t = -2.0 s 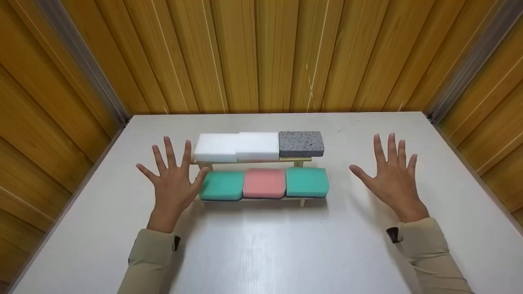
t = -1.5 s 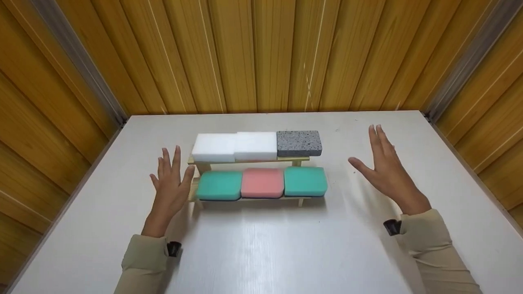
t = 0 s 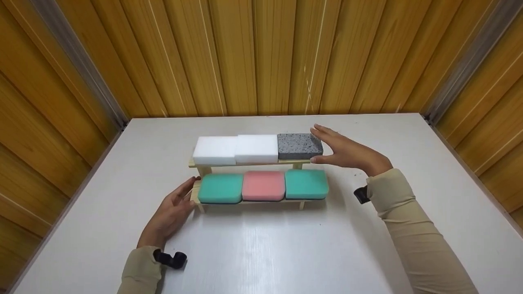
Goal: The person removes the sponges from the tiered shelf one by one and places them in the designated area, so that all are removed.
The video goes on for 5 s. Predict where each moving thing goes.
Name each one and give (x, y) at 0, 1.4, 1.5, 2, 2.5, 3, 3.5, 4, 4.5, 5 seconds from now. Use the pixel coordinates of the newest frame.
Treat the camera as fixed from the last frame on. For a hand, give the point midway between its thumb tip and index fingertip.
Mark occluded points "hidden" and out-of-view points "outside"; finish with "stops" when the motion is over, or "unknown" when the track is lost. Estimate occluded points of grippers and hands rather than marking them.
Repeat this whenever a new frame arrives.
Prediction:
gray speckled sponge: (300, 145) (304, 147) (304, 147) (311, 145) (318, 142) (328, 141) (335, 147) (335, 155) (335, 162) (336, 166)
right hand: (315, 148) (317, 151) (318, 150) (325, 149) (333, 147) (343, 147) (348, 152) (349, 159) (349, 164) (349, 168)

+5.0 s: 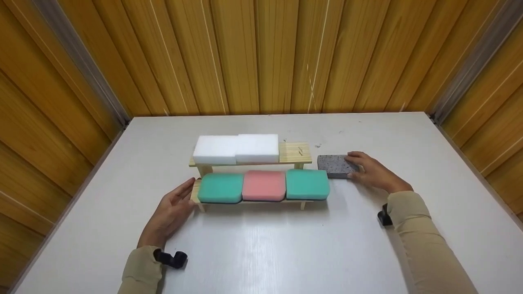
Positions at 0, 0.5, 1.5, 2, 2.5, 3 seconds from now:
right hand: (352, 168) (349, 171) (352, 161) (347, 151) (336, 143) unknown

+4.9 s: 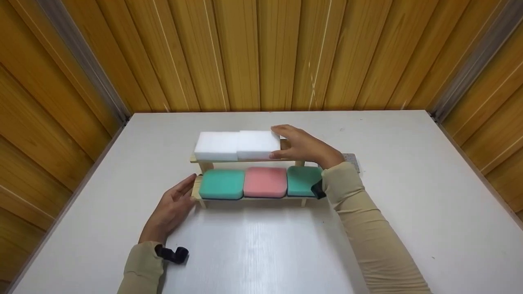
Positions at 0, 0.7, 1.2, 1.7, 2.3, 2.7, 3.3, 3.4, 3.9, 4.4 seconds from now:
white sponge: (259, 144) (261, 143) (267, 144) (277, 143) (292, 142) (303, 141) (320, 140) (323, 141) (334, 141) (345, 142)
right hand: (274, 146) (276, 148) (282, 147) (291, 146) (309, 144) (321, 143) (337, 142) (340, 142) (350, 143) (361, 145)

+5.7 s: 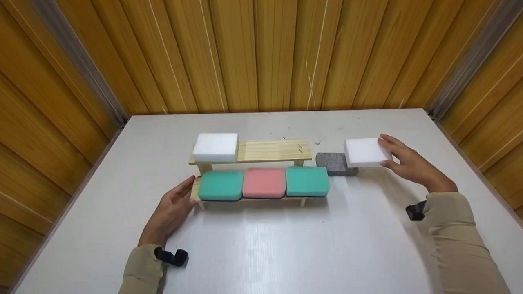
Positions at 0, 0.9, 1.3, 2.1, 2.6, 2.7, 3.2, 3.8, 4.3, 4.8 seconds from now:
white sponge: (369, 152) (378, 156) (377, 156) (376, 162) stops
right hand: (386, 155) (396, 158) (395, 158) (393, 164) (392, 168) (391, 169) (392, 169) (391, 164) (384, 158) (373, 155)

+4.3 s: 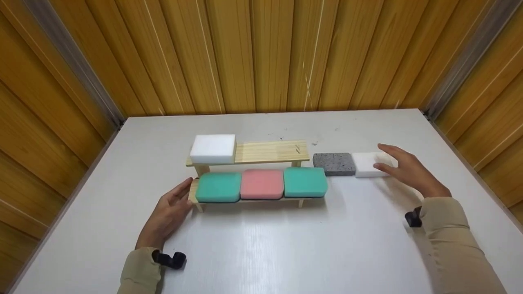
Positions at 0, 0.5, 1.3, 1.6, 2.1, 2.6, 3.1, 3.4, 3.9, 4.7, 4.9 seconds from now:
right hand: (381, 158) (370, 155) (344, 164) (334, 171) (323, 181) stops

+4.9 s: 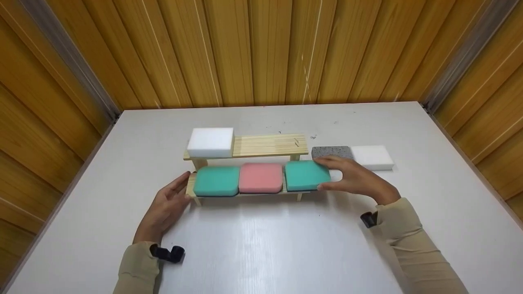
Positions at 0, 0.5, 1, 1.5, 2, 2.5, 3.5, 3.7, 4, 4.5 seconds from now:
green scouring sponge: (308, 176) (310, 175) (312, 175) (315, 175) (318, 175) (323, 174) (332, 176) (335, 176) (337, 177) (339, 178)
right hand: (321, 177) (323, 177) (325, 177) (328, 176) (332, 176) (337, 176) (346, 178) (347, 178) (350, 178) (352, 178)

